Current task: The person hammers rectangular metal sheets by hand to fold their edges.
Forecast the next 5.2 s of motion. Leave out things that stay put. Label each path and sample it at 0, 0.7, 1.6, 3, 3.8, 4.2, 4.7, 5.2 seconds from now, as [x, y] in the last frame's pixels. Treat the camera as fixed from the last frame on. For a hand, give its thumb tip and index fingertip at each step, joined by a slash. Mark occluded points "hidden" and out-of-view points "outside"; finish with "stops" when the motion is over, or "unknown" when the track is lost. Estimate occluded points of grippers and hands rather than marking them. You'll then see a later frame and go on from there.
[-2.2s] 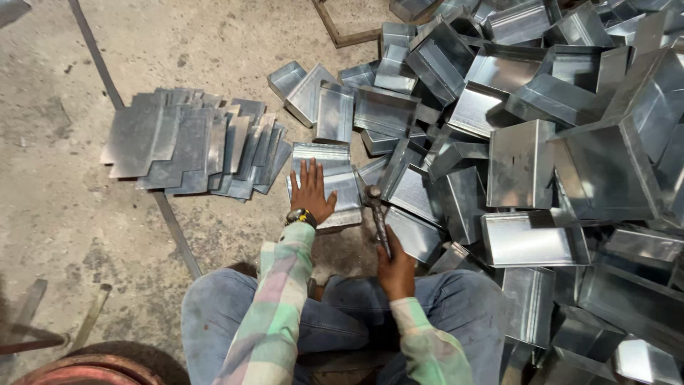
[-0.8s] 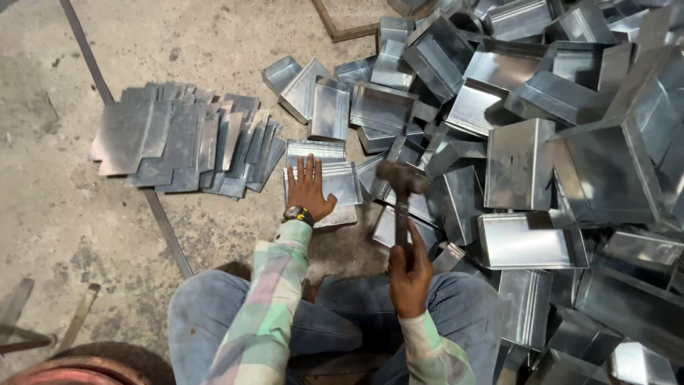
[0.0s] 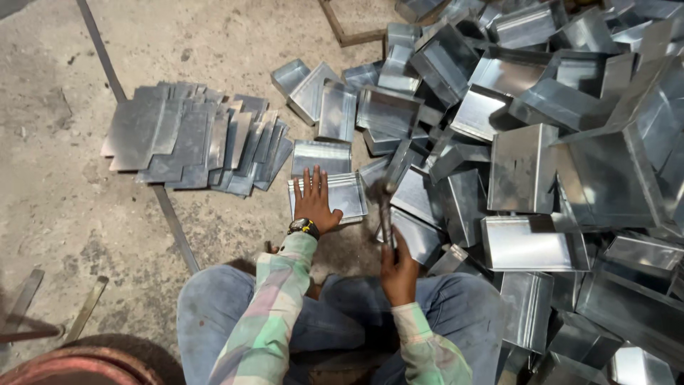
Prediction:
ball-peen hammer: [385, 210] [401, 204] [386, 201] [346, 213] [407, 207] [380, 217] [386, 197] [384, 202]
small folded sheet-metal tray: [329, 198] [325, 212] [324, 200] [346, 198] [338, 204] [341, 199] [324, 204] [323, 207]
left hand: [338, 213]/[322, 171] [315, 194]/[318, 189] [326, 200]/[325, 185] [323, 210]/[321, 192] [317, 211]/[315, 190] [320, 209]/[321, 191] [327, 202]/[329, 192] [330, 215]/[326, 192]
right hand: [384, 241]/[395, 220] [397, 236]/[404, 217] [391, 242]/[398, 217] [368, 258]/[368, 230] [412, 255]/[419, 227] [391, 259]/[395, 231] [393, 232]/[401, 209] [389, 237]/[394, 212]

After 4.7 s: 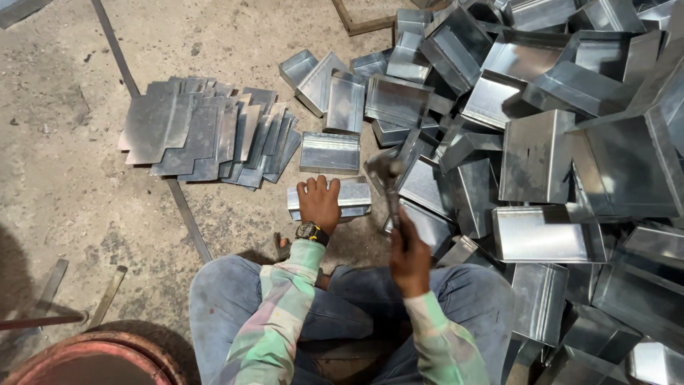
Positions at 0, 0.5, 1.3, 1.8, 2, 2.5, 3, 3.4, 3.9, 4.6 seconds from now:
ball-peen hammer: [390, 190] [388, 195] [358, 205] [374, 208] [358, 208] [409, 193] [431, 197] [389, 193] [425, 193] [370, 194]
small folded sheet-metal tray: [329, 197] [328, 199] [371, 187] [370, 188] [369, 187] [361, 189] [354, 234] [348, 232] [362, 203] [342, 194]
left hand: [332, 195]/[334, 185] [335, 208]/[331, 185] [345, 195]/[345, 190] [347, 200]/[340, 188] [342, 193]/[338, 188] [334, 198]/[328, 178] [359, 245]/[363, 238] [356, 244]/[359, 240] [342, 195]/[335, 189] [324, 202]/[312, 189]
right hand: [396, 226]/[405, 202] [393, 230]/[399, 205] [382, 251]/[380, 222] [387, 257]/[390, 230] [374, 249]/[374, 222] [410, 249]/[421, 220] [425, 248]/[438, 221] [395, 236]/[400, 212] [421, 233]/[431, 212] [372, 243]/[383, 213]

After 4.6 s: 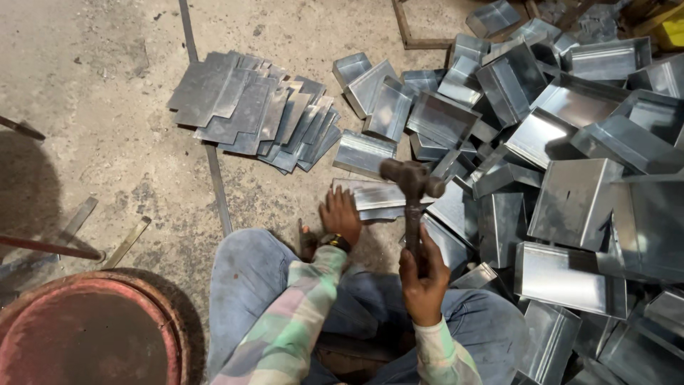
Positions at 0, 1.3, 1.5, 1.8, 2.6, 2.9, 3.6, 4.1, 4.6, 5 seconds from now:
ball-peen hammer: [413, 203] [438, 210] [436, 214] [450, 201] [428, 197] [424, 194] [552, 198] [454, 204] [425, 209] [422, 210]
small folded sheet-metal tray: [372, 199] [368, 195] [374, 196] [400, 190] [400, 192] [395, 191] [352, 196] [347, 198] [350, 192] [350, 192]
left hand: [353, 202]/[344, 187] [372, 189]/[372, 176] [359, 199]/[352, 168] [374, 204]/[366, 186] [377, 206]/[369, 191] [378, 207]/[367, 188] [363, 202]/[362, 190] [361, 197]/[361, 186] [362, 195]/[362, 182] [359, 190]/[361, 179]
right hand: [405, 250]/[421, 224] [424, 258]/[442, 235] [426, 262]/[444, 236] [434, 259]/[455, 230] [412, 247]/[427, 222] [424, 246]/[435, 218] [494, 265]/[528, 242] [441, 255]/[457, 233] [420, 251]/[435, 229] [416, 256]/[430, 233]

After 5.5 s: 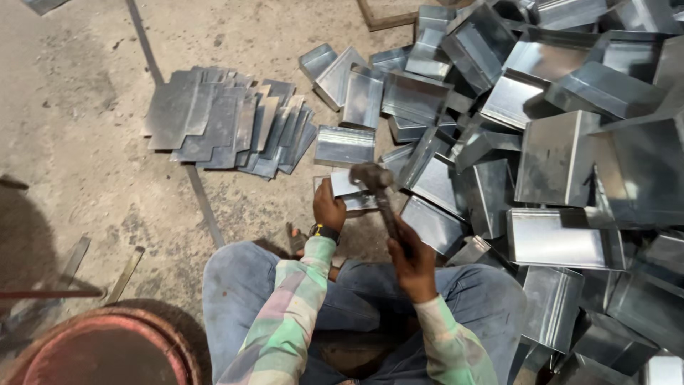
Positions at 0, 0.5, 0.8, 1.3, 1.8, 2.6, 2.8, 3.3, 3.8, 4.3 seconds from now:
ball-peen hammer: [382, 199] [422, 185] [429, 184] [420, 187] [444, 185] [435, 190] [439, 192] [417, 205] [403, 207] [420, 177]
small folded sheet-metal tray: [354, 186] [357, 180] [350, 191] [95, 22] [46, 25] stops
small folded sheet-metal tray: [345, 145] [345, 145] [345, 145] [345, 145] [345, 145] [364, 145] [368, 147] [362, 186] [358, 185] [357, 197]
left hand: [336, 198]/[331, 179] [334, 195]/[328, 178] [339, 192]/[333, 197] [179, 94]/[134, 115] [339, 178]/[333, 168] [350, 159]/[348, 158] [350, 171]/[352, 168] [356, 209]/[354, 206] [366, 180]/[341, 154] [358, 213]/[341, 171]
right hand: [391, 241]/[397, 215] [419, 232]/[430, 208] [425, 224]/[438, 202] [422, 221]/[432, 198] [442, 226]/[455, 203] [437, 225]/[445, 207] [440, 226]/[450, 205] [416, 236]/[426, 217] [402, 238]/[409, 230] [417, 221]/[429, 199]

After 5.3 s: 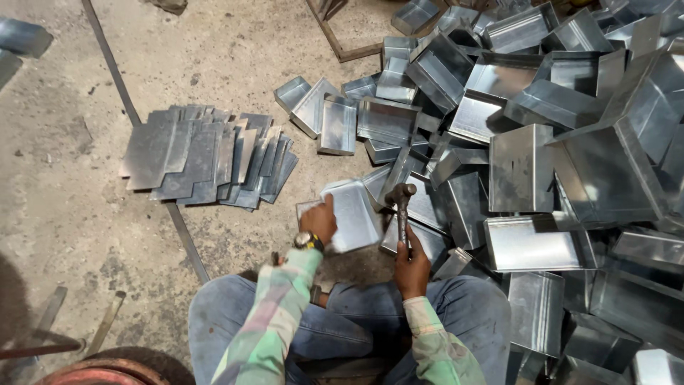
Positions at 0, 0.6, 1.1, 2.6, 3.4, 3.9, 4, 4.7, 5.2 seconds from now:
ball-peen hammer: [402, 212] [388, 207] [383, 215] [372, 207] [410, 215] [358, 220] [345, 221] [384, 199] [389, 200]
small folded sheet-metal tray: [351, 216] [329, 193] [329, 200] [326, 209] [328, 216] [340, 207] [341, 202] [329, 209] [329, 209]
left hand: [331, 216]/[327, 201] [340, 200]/[315, 170] [342, 207]/[318, 173] [330, 213]/[326, 199] [302, 226]/[278, 210] [320, 224]/[306, 207] [319, 223]/[305, 206] [327, 195]/[326, 190] [326, 195]/[324, 188]
right hand: [400, 242]/[408, 225] [391, 243]/[398, 226] [387, 246]/[392, 228] [380, 240]/[383, 219] [403, 259]/[418, 232] [362, 254]/[368, 229] [355, 253]/[357, 229] [391, 234]/[394, 214] [392, 242]/[398, 218]

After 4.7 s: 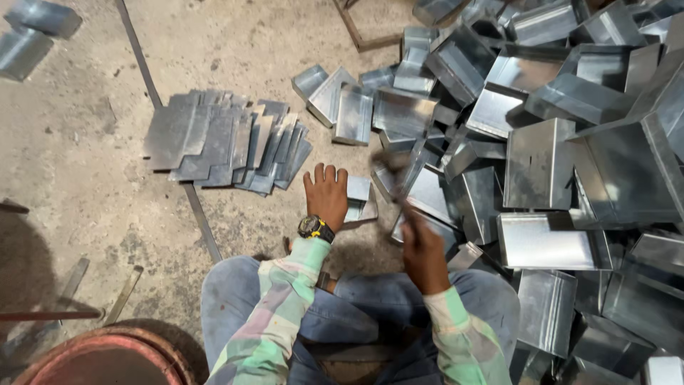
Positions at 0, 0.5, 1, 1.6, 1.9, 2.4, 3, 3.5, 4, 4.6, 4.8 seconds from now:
ball-peen hammer: [398, 188] [403, 189] [396, 195] [423, 184] [409, 187] [393, 203] [397, 191] [376, 197] [365, 211] [349, 208] [373, 195]
small folded sheet-metal tray: [342, 195] [341, 195] [344, 192] [339, 197] [334, 200] [333, 202] [363, 193] [364, 193] [364, 189] [367, 231] [362, 222]
left hand: [341, 183]/[340, 178] [340, 183]/[339, 176] [328, 196]/[318, 168] [341, 192]/[339, 183] [339, 196]/[338, 188] [336, 197]/[336, 190] [338, 201]/[332, 192] [344, 208]/[335, 192] [340, 203]/[333, 190] [347, 221]/[347, 229] [347, 214]/[345, 224]
right hand: [403, 223]/[407, 204] [403, 231]/[411, 207] [404, 233]/[409, 208] [421, 244]/[435, 214] [403, 226]/[412, 209] [394, 240]/[399, 218] [398, 247]/[409, 214] [390, 246]/[393, 218] [378, 253]/[379, 228] [361, 241]/[365, 222] [381, 241]/[386, 219]

